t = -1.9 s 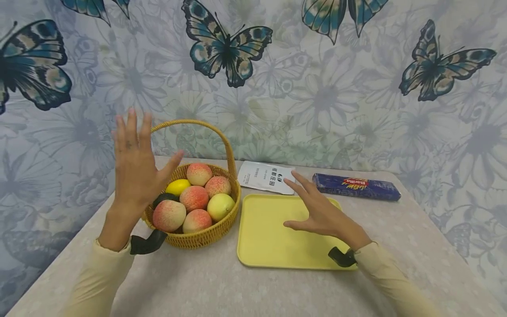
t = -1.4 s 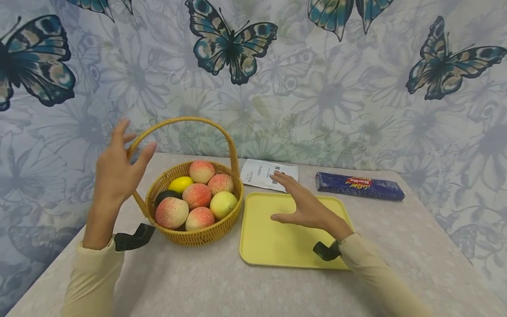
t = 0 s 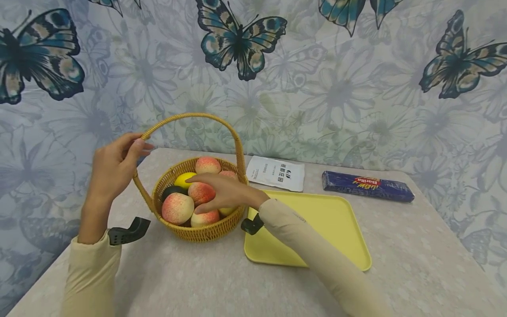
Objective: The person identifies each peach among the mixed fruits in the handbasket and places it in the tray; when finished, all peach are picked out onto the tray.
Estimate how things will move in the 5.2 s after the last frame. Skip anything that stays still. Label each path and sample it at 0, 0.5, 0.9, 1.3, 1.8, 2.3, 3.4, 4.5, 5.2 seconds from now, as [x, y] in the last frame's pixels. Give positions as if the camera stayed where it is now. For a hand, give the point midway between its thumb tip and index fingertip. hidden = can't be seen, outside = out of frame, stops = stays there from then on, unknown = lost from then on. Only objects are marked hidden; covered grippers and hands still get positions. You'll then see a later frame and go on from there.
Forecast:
pink and cream peach: [177, 209] [177, 209] [177, 209] [176, 209] [177, 208] [176, 206] [205, 192] [243, 186] [266, 189]
right hand: [185, 197] [167, 198] [165, 204] [165, 206] [166, 207] [166, 204] [195, 191] [235, 181] [260, 186]

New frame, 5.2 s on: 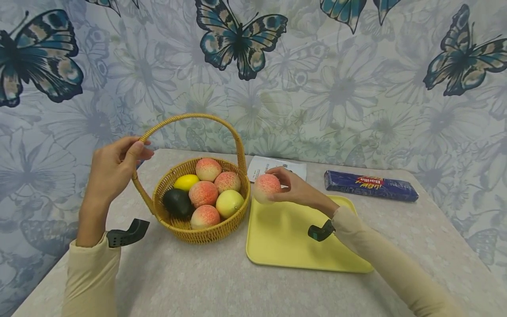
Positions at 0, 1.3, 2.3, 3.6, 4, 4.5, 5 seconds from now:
pink and cream peach: [267, 188] [275, 202] [274, 202] [268, 191] stops
right hand: [260, 186] [267, 200] [267, 197] [201, 194] [190, 207] [191, 217] [194, 218]

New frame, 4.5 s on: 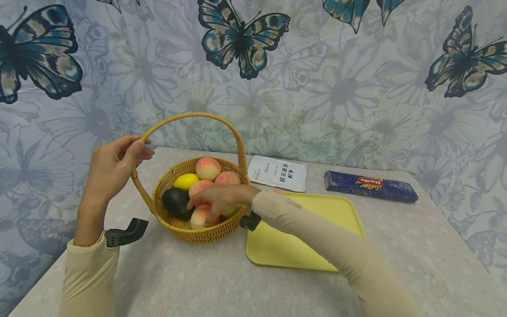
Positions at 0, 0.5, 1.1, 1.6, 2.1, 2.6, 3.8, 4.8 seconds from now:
pink and cream peach: [204, 217] [204, 217] [201, 215] [202, 209] [213, 197] [232, 191] [281, 184] [303, 200]
right hand: [192, 217] [194, 218] [193, 212] [193, 206] [203, 191] [223, 183] [274, 178] [295, 194]

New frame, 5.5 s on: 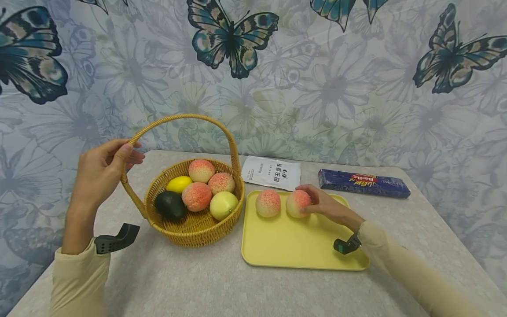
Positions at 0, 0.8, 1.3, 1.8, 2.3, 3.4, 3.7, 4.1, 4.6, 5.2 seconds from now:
right hand: [291, 199] [291, 198] [292, 197] [290, 187] [267, 173] [203, 180] [195, 175] [188, 177] [184, 181] [184, 188]

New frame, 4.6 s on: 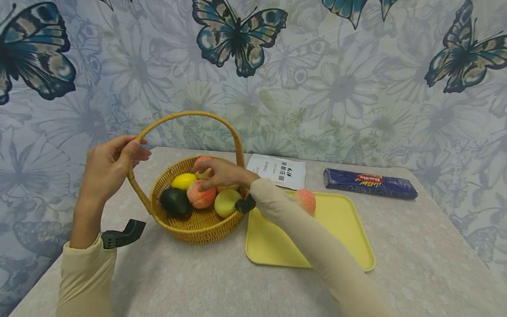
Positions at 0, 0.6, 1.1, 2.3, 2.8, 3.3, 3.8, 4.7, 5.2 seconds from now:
pink and cream peach: [201, 195] [202, 197] [200, 200] [200, 198] [203, 192] [212, 189] [222, 193] [237, 193] [248, 197]
right hand: [189, 181] [189, 188] [196, 195] [194, 192] [194, 185] [204, 182] [215, 185] [231, 187] [242, 190]

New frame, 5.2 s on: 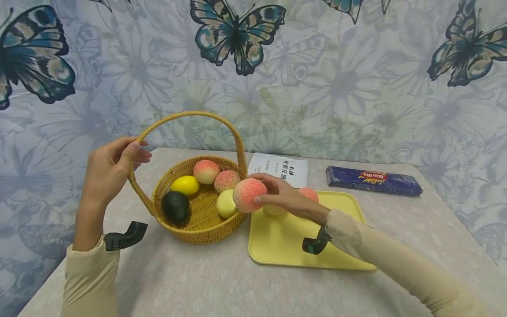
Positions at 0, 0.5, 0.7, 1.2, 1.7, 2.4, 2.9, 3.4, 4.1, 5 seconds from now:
pink and cream peach: [250, 195] [266, 194] [274, 192] [290, 193] [307, 192] [326, 189] [335, 191] [338, 196] [339, 205] [338, 205]
right hand: [243, 188] [260, 187] [268, 186] [285, 187] [302, 186] [322, 184] [329, 186] [332, 191] [333, 196] [330, 196]

